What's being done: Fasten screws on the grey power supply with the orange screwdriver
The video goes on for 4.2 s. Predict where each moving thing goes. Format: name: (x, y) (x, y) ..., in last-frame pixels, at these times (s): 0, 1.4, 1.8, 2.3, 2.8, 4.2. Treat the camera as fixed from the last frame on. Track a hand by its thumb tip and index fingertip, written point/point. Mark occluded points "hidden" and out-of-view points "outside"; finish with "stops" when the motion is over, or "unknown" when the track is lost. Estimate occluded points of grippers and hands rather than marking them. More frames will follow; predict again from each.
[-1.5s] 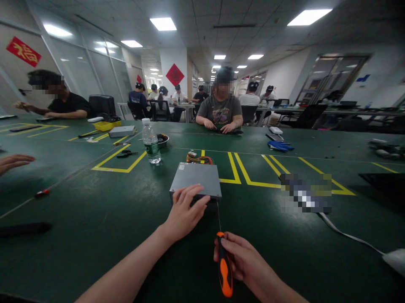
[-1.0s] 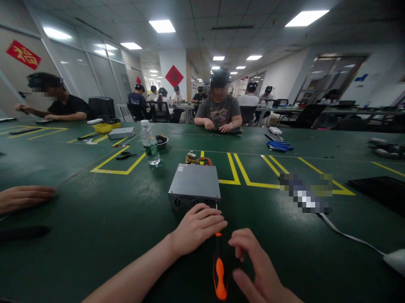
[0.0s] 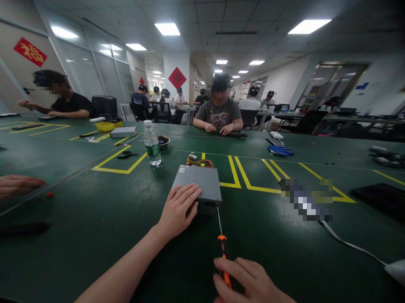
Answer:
right hand: (222, 296)/(216, 282) (219, 296)/(211, 271) (215, 296)/(206, 273) (218, 295)/(209, 274) (218, 293)/(210, 274) outside/(211, 271)

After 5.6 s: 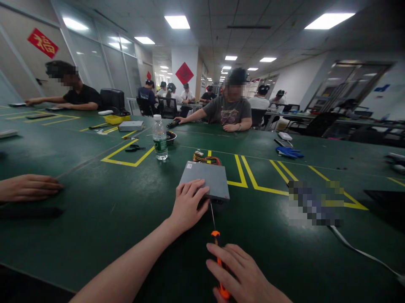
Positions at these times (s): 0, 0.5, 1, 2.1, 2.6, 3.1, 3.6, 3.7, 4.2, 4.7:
right hand: (217, 285)/(208, 266) (217, 282)/(208, 263) (210, 297)/(204, 264) (213, 295)/(209, 273) (212, 294)/(212, 271) (211, 292)/(208, 269) (214, 294)/(207, 265) (212, 293)/(205, 266) (212, 295)/(207, 264) (220, 274)/(209, 262)

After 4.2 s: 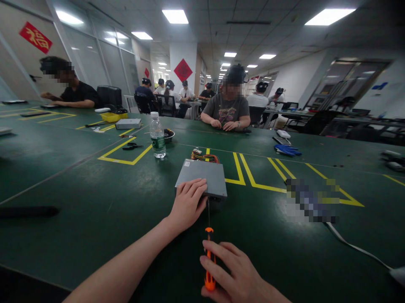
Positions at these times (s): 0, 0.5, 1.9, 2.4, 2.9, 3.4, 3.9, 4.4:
orange and black screwdriver: (209, 250) (215, 249) (223, 253) (231, 250) (236, 252) (237, 251) stops
right hand: (208, 291)/(203, 261) (217, 270)/(206, 259) (219, 284)/(215, 266) (233, 271)/(223, 269) (237, 262)/(230, 266) (235, 256)/(229, 254) (236, 257)/(231, 250) (235, 257)/(232, 250)

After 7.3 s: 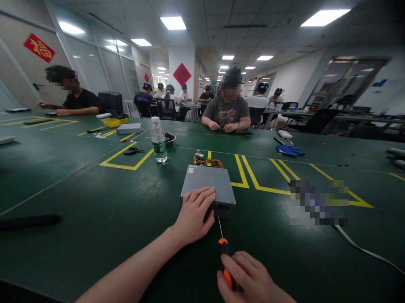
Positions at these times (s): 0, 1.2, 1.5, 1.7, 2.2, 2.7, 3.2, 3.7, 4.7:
orange and black screwdriver: (227, 260) (234, 265) (235, 264) (234, 263) (234, 263) (235, 263) (237, 262) (238, 262) (241, 273)
right hand: (230, 269)/(221, 279) (232, 275)/(224, 269) (225, 277)/(223, 255) (232, 269)/(225, 265) (235, 271)/(227, 267) (233, 266)/(227, 263) (234, 272)/(227, 257) (232, 272)/(227, 256) (237, 271)/(229, 264)

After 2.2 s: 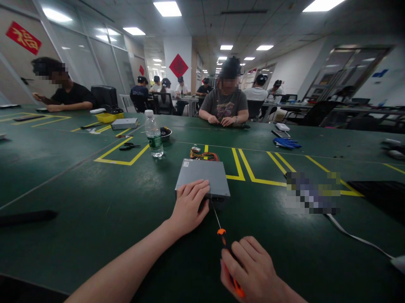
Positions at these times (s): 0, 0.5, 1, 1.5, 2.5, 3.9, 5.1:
orange and black screwdriver: (227, 252) (227, 252) (229, 251) (230, 251) (233, 261) (247, 255) (243, 256)
right hand: (227, 259)/(220, 256) (226, 255)/(220, 252) (226, 260)/(220, 247) (225, 261)/(220, 246) (229, 260)/(222, 253) (244, 253)/(238, 257) (233, 265)/(231, 250)

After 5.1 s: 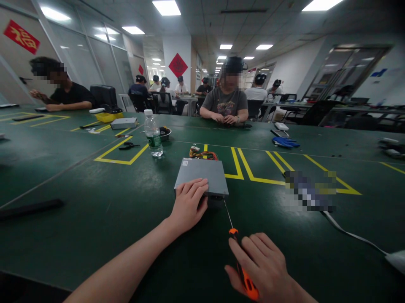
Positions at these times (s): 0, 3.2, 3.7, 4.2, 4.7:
right hand: (231, 261)/(229, 246) (227, 253)/(237, 244) (225, 257)/(233, 242) unknown

